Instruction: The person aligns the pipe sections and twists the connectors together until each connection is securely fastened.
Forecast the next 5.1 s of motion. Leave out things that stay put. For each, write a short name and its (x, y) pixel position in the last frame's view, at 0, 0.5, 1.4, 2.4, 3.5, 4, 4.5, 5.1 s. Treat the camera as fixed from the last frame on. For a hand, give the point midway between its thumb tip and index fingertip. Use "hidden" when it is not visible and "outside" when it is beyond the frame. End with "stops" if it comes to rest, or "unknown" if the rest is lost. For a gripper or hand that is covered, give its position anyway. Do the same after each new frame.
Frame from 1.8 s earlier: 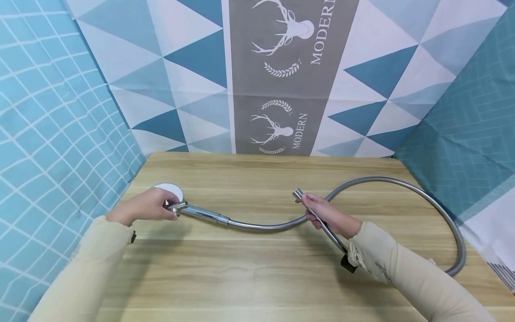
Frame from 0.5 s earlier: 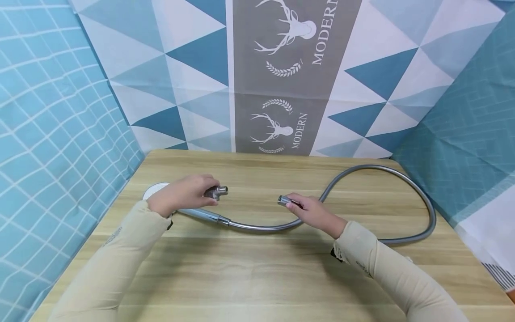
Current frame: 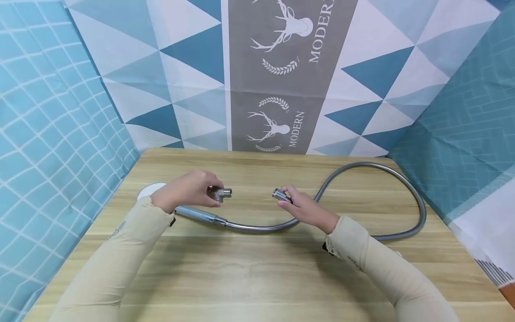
chrome angle valve: (220, 193) (225, 193) (239, 193) (241, 195) (245, 200) stops
left hand: (214, 203) (219, 200) (232, 199) (235, 203) (239, 211) stops
right hand: (275, 200) (275, 200) (262, 201) (256, 202) (258, 206) stops

